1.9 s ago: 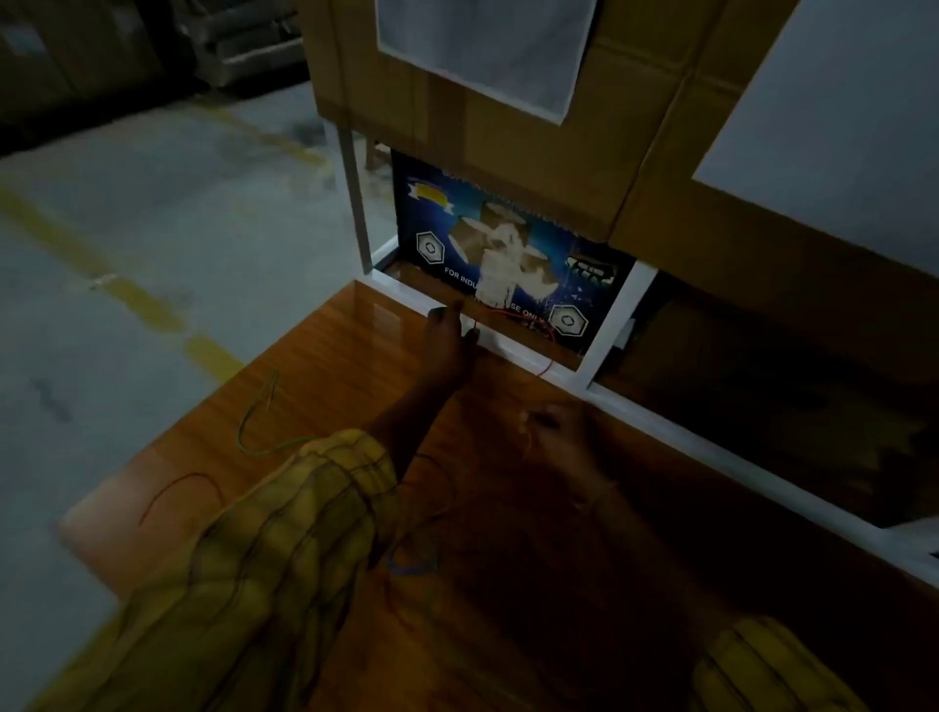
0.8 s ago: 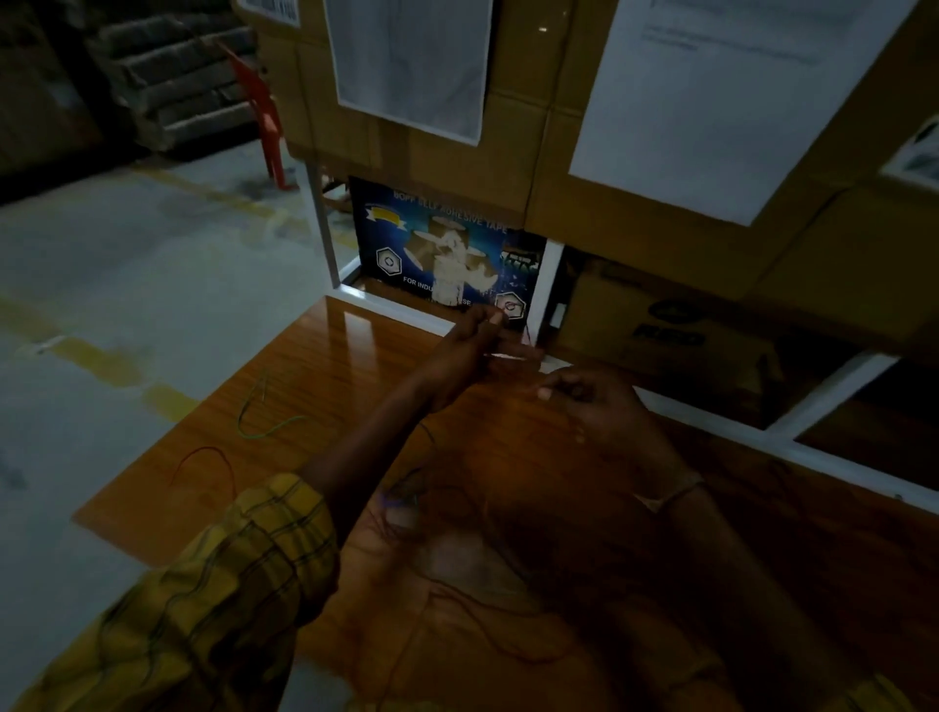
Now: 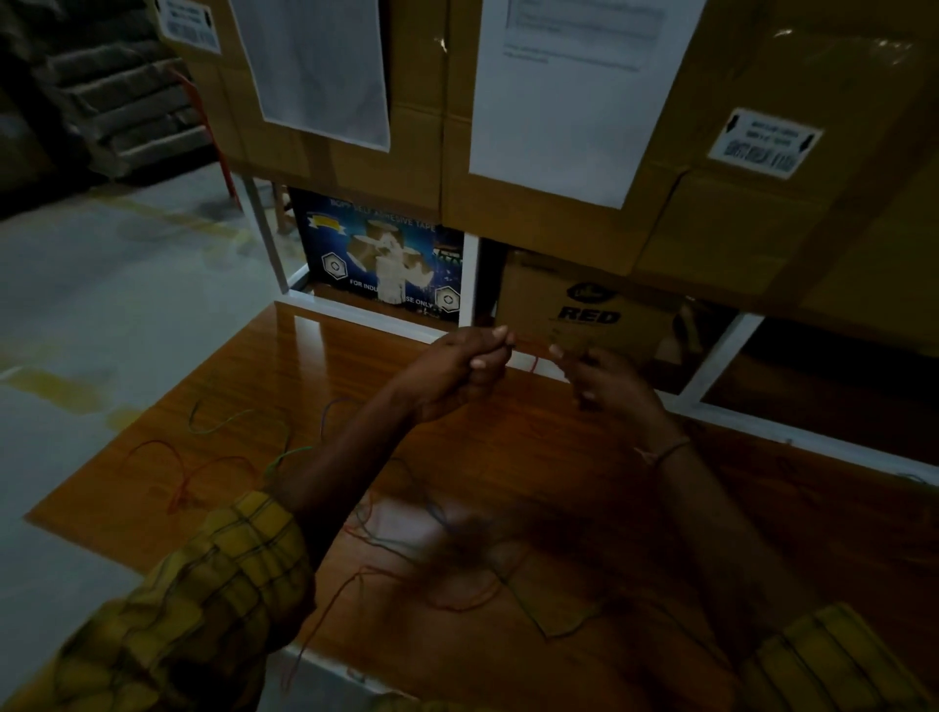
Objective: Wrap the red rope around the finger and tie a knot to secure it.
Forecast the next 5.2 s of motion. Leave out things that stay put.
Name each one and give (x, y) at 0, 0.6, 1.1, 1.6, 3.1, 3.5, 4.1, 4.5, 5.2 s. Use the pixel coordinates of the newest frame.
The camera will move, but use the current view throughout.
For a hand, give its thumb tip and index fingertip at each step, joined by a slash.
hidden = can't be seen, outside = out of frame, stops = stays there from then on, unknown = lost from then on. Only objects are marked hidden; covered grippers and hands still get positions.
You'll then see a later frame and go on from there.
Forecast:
red rope: (528, 351) (511, 299) (527, 348) (556, 371) (559, 390) (541, 344) (532, 342) (560, 393) (524, 354)
left hand: (502, 331)/(514, 347) (483, 268)/(500, 261) (531, 327)/(536, 320) (541, 356)/(574, 365) (556, 373)/(588, 386) (533, 331)/(574, 335) (545, 348)/(553, 345) (544, 389)/(561, 385) (524, 333)/(550, 330)
right hand: (550, 349)/(556, 367) (548, 457)/(555, 480) (543, 413)/(548, 431) (605, 342)/(610, 348) (616, 367)/(616, 369) (562, 414)/(555, 432) (572, 488)/(543, 475) (661, 381)/(628, 387) (565, 425)/(556, 461)

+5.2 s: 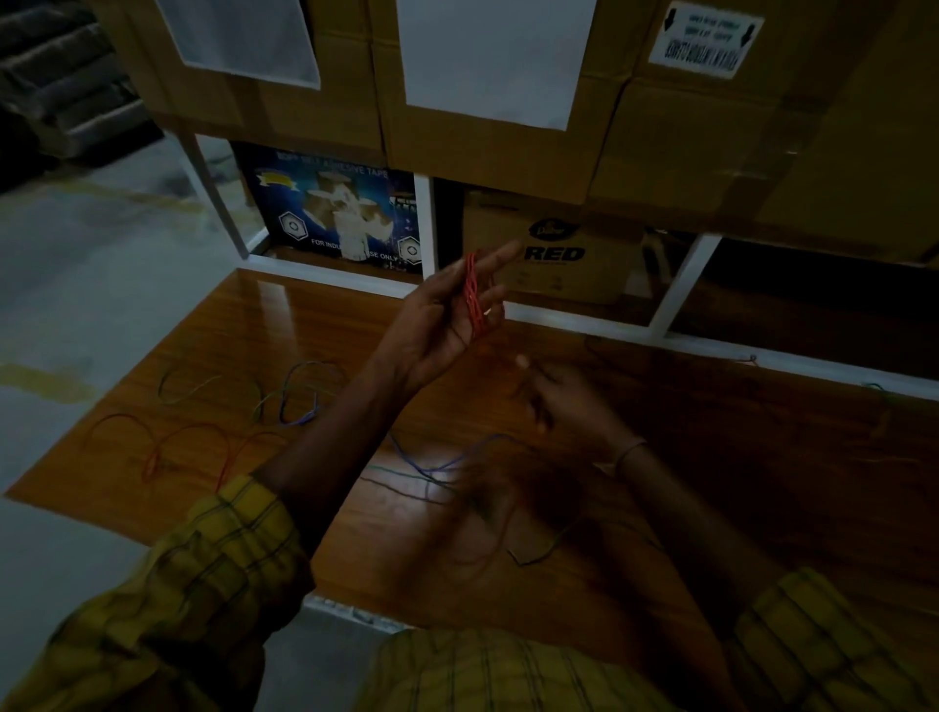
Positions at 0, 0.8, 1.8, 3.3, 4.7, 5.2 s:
red rope: (474, 291) (490, 290) (483, 319) (483, 316) (496, 317) (503, 312)
left hand: (469, 267)/(498, 264) (493, 297)/(509, 288) (479, 275)/(512, 281) (478, 282)/(522, 288) (491, 287)/(537, 291) (508, 311)/(519, 306)
right hand: (522, 359)/(517, 395) (555, 358)/(523, 357) (489, 394)/(483, 402) (519, 396)/(510, 412) (518, 399)/(524, 418) (570, 363)/(558, 368)

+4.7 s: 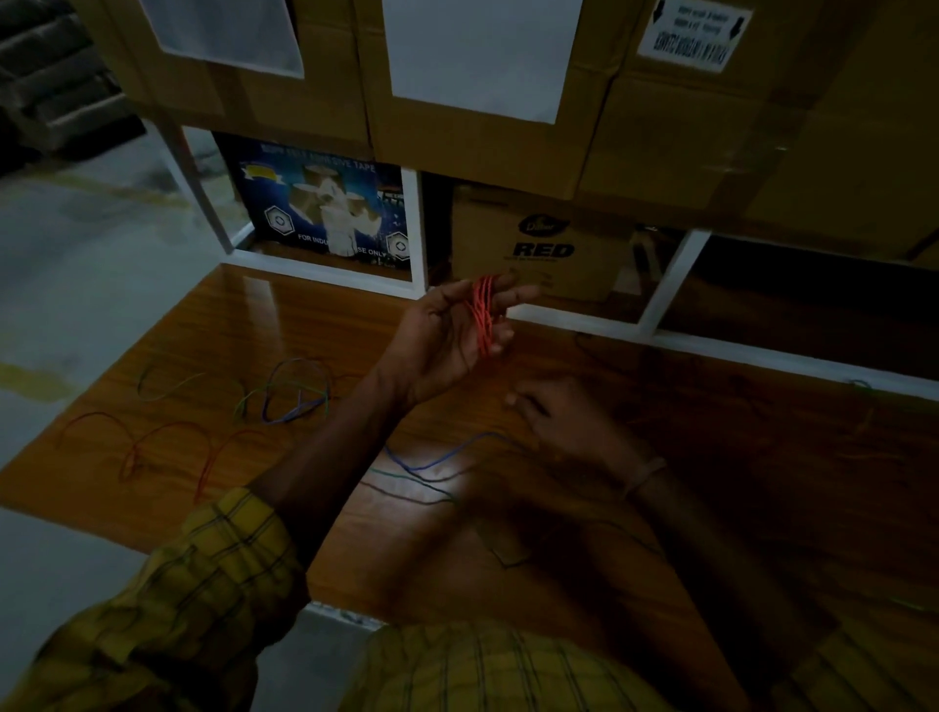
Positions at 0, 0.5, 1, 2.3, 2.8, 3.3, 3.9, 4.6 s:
red rope: (483, 313) (490, 307) (503, 340) (501, 322) (476, 316) (463, 294) (497, 333) (474, 304)
left hand: (477, 282)/(525, 286) (495, 307)/(507, 302) (504, 311)/(546, 333) (493, 308)/(513, 316) (476, 285)/(525, 321) (448, 255)/(480, 264) (494, 296)/(514, 313) (471, 273)/(528, 297)
right hand: (506, 396)/(512, 416) (556, 359)/(544, 364) (565, 282)/(567, 297) (577, 258)/(561, 281) (543, 271)/(539, 284) (476, 419)/(480, 424) (570, 303)/(554, 317) (538, 320)/(528, 333)

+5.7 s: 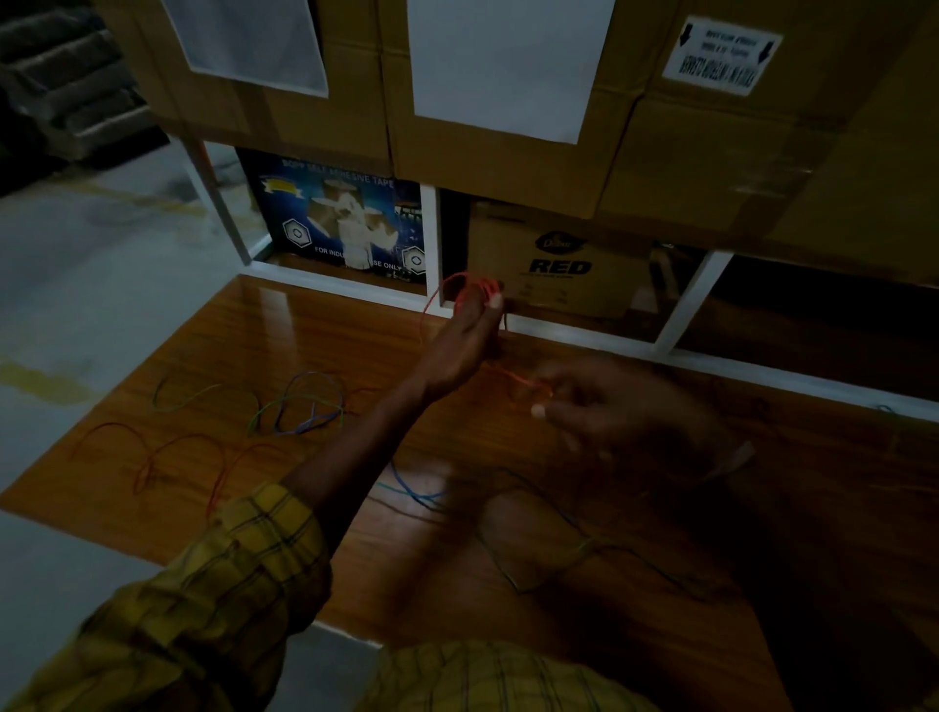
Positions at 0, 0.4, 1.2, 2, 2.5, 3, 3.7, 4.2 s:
red rope: (481, 292) (511, 371) (478, 311) (526, 383) (532, 338) (624, 338) (710, 416) (685, 329)
left hand: (504, 293)/(514, 296) (515, 334)/(531, 370) (453, 273)/(505, 272) (527, 344)/(558, 376) (519, 296)/(570, 312) (641, 332)/(642, 326) (723, 386)/(758, 423) (686, 295)/(710, 299)
right hand: (538, 404)/(521, 393) (598, 285)/(595, 284) (519, 435)/(507, 409) (596, 298)/(592, 302) (570, 411)/(575, 431) (674, 478)/(665, 469) (770, 348)/(758, 357) (702, 488)/(677, 457)

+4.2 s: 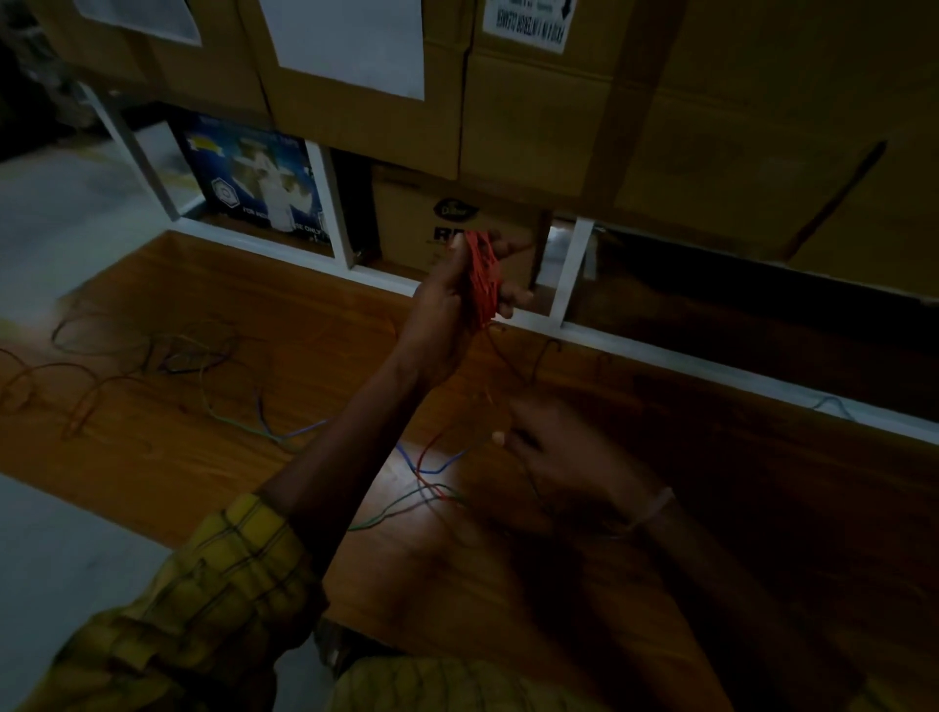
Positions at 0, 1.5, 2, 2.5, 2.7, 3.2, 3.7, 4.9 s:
red rope: (483, 276) (469, 291) (496, 329) (482, 327) (472, 308) (458, 309) (482, 344) (475, 347)
left hand: (467, 238)/(513, 250) (453, 253)/(491, 255) (488, 311)/(512, 322) (468, 294)/(517, 310) (453, 270)/(496, 278) (473, 308)/(487, 317) (477, 312)/(520, 334) (473, 324)/(497, 340)
right hand: (497, 433)/(486, 405) (483, 421)/(491, 420) (574, 280)/(556, 305) (529, 354)/(524, 375) (491, 408)/(481, 410) (535, 357)/(531, 364) (575, 279)/(562, 292) (605, 257)/(568, 274)

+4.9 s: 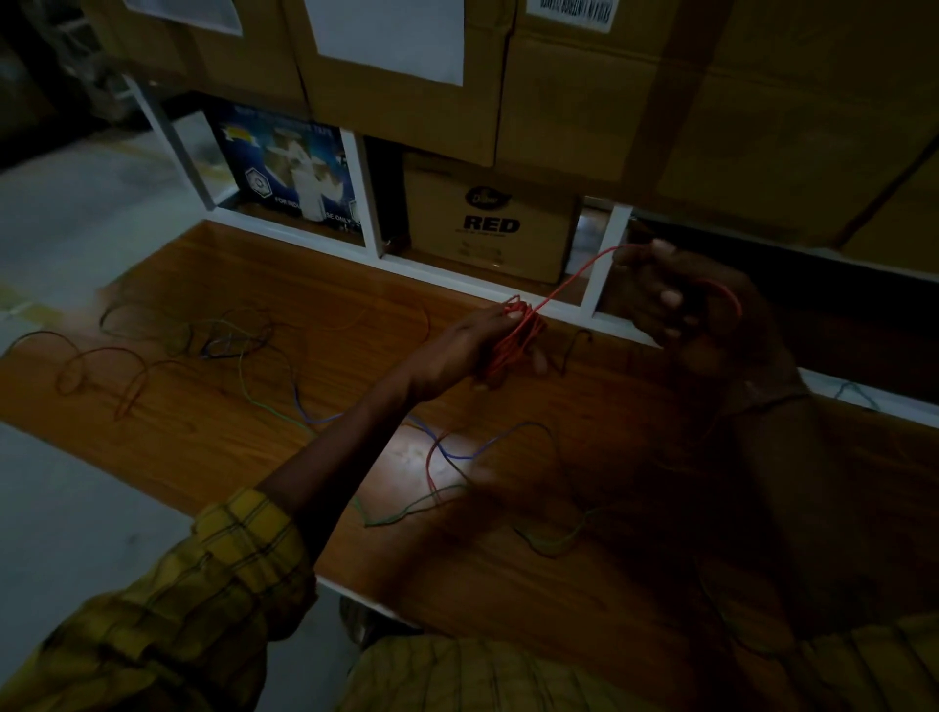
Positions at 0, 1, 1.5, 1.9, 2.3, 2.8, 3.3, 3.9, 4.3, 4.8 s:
red rope: (515, 335) (491, 268) (529, 338) (518, 301) (503, 260) (515, 316) (512, 291) (499, 291) (509, 310) (506, 312)
left hand: (513, 312)/(535, 328) (519, 277)/(524, 276) (531, 326)/(543, 343) (509, 273)/(557, 291) (509, 243)/(531, 263) (518, 299)/(530, 318) (507, 259)/(553, 284) (513, 307)/(524, 316) (501, 286)/(544, 321) (480, 269)/(510, 300)
right hand: (653, 244)/(613, 261) (563, 325)/(524, 398) (598, 272)/(586, 304) (569, 323)/(556, 340) (515, 385)/(495, 379) (659, 234)/(640, 255) (546, 327)/(539, 336) (563, 314)/(558, 323) (569, 290)/(568, 295) (553, 318)/(540, 313)

